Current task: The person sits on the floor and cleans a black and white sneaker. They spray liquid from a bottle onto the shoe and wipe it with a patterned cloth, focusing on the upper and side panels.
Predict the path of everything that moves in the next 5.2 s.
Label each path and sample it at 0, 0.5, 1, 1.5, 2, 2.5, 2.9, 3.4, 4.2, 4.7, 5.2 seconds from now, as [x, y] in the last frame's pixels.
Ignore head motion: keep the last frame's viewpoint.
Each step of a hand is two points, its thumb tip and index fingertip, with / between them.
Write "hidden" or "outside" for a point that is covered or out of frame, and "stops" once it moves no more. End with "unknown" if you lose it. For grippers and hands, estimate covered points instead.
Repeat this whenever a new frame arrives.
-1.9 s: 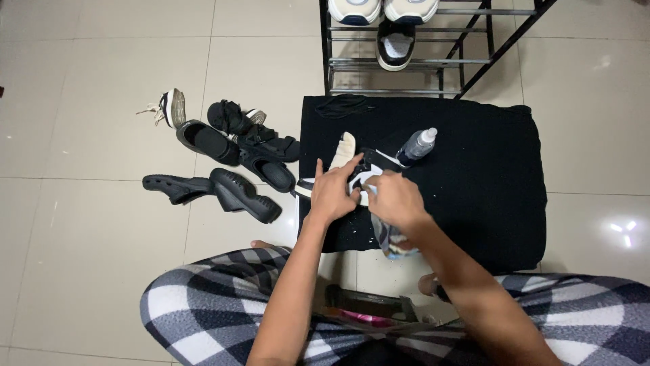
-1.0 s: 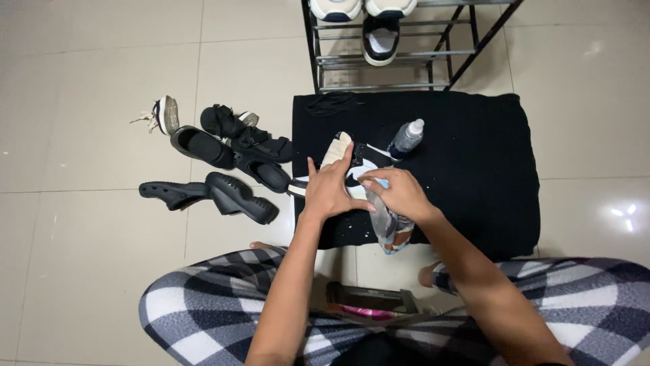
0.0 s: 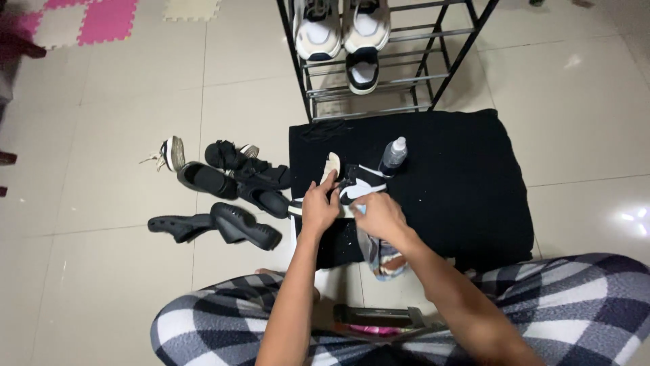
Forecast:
patterned cloth: [381, 249] [384, 239] [403, 234] [426, 221] [436, 223] stops
clear spray bottle: [393, 156] [393, 156] [393, 156] [393, 156] [400, 160] [431, 188] [423, 246] [398, 227] [394, 236] [387, 242] [387, 241]
left hand: [335, 191]/[335, 169] [335, 193]/[336, 170] [332, 192]/[333, 167] [344, 232]/[335, 167] [344, 231]/[338, 171] [333, 228]/[332, 190] [337, 229]/[332, 191] [341, 227]/[329, 190] [341, 226]/[328, 193] [340, 225]/[327, 197] [342, 228]/[330, 199]
right hand: [355, 203]/[355, 200] [351, 199]/[358, 193] [366, 205]/[367, 202] [396, 199]/[394, 192] [406, 136]/[393, 143] [474, 148]/[413, 176] [456, 178]/[417, 236] [426, 176]/[390, 212] [384, 190]/[379, 222] [375, 199]/[373, 234] [378, 198]/[374, 232]

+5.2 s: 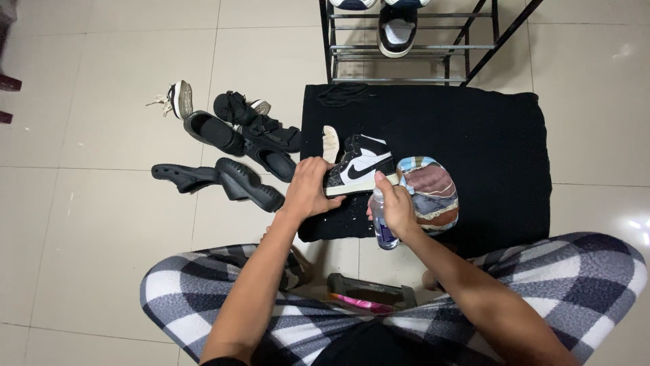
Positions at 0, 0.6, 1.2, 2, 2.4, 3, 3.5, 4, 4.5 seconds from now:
patterned cloth: [429, 193] [429, 193] [429, 193] [429, 193] [429, 193] [429, 193] [418, 200] [373, 208] [343, 221]
clear spray bottle: [383, 218] [383, 216] [381, 224] [380, 234] [378, 237] [432, 123] [424, 119] stops
right hand: [380, 173]/[371, 208] [385, 173]/[372, 204] [380, 185]/[371, 215] [379, 190]/[369, 220] [377, 195]/[369, 225] [413, 124]/[436, 104] [400, 174]/[426, 153] [381, 183]/[396, 164] [353, 186]/[358, 173]

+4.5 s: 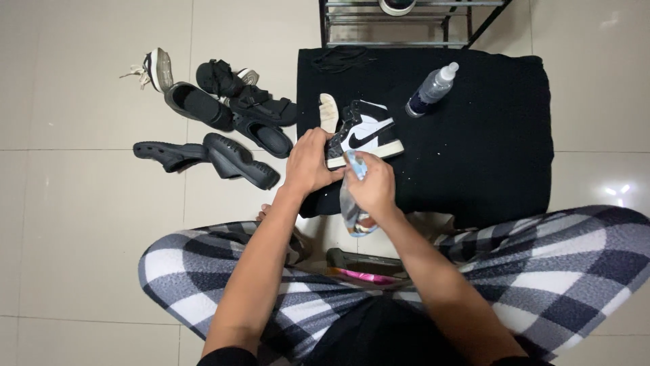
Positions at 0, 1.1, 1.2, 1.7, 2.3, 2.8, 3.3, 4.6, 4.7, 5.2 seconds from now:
patterned cloth: [354, 199] [375, 182] [376, 171] [382, 166] [402, 185] [402, 177] [405, 169] [410, 172] [407, 176] [399, 176]
left hand: [344, 170]/[329, 138] [342, 181]/[343, 135] stops
right hand: [354, 165]/[359, 151] [360, 145]/[360, 128] [368, 137]/[366, 120] [365, 142]/[359, 126] [367, 151]/[358, 136] [367, 147]/[359, 134] [373, 142]/[356, 129] [363, 147]/[366, 137] stops

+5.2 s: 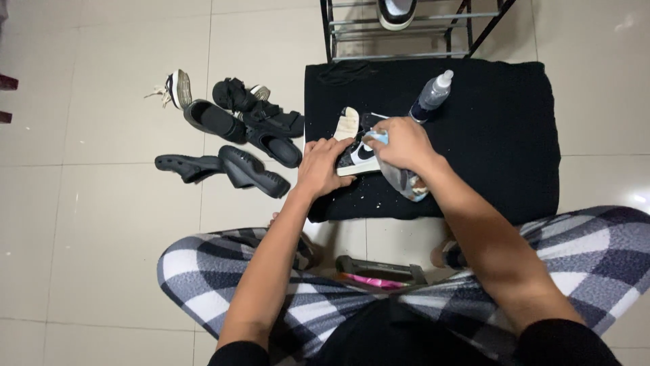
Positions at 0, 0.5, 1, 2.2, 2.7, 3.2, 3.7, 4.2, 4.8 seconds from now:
patterned cloth: [401, 175] [407, 172] [408, 174] [405, 190] [379, 193] [396, 172] [397, 168] [389, 155] [407, 185]
right hand: [368, 153]/[373, 142] [362, 154]/[361, 143] [366, 144]/[363, 135] [367, 160]/[366, 150] [365, 158]/[371, 153] [382, 138]/[389, 132] [380, 133]/[386, 130] [391, 116]/[395, 112] [363, 143]/[364, 135]

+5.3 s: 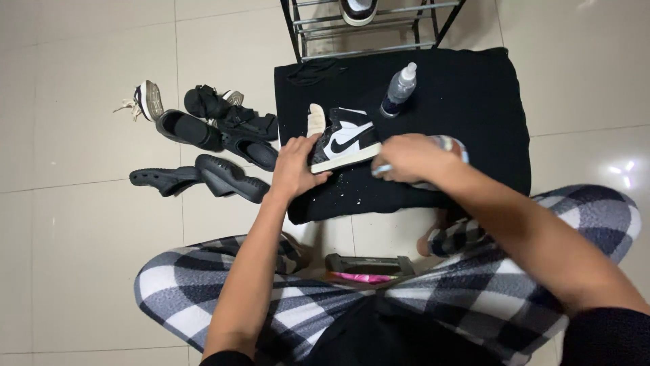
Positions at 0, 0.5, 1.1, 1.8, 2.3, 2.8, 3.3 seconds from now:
black and white high-top sneaker: [333, 146] [352, 151] [343, 149] stops
patterned cloth: [439, 158] [444, 170] [454, 137] stops
clear spray bottle: [398, 89] [398, 89] [400, 96] [392, 98] [380, 125] [413, 150] [421, 154]
left hand: [327, 177]/[318, 134] [341, 178]/[337, 138] [337, 175]/[328, 136] [310, 155]/[314, 152] [317, 145]/[312, 146] [317, 150]/[314, 128] [324, 163]/[315, 135]
right hand: [389, 181]/[376, 171] [424, 150]/[425, 135] [387, 108]/[415, 76] [397, 111]/[425, 71] [370, 139]/[398, 100] [422, 117]/[409, 74] [428, 133]/[401, 79]

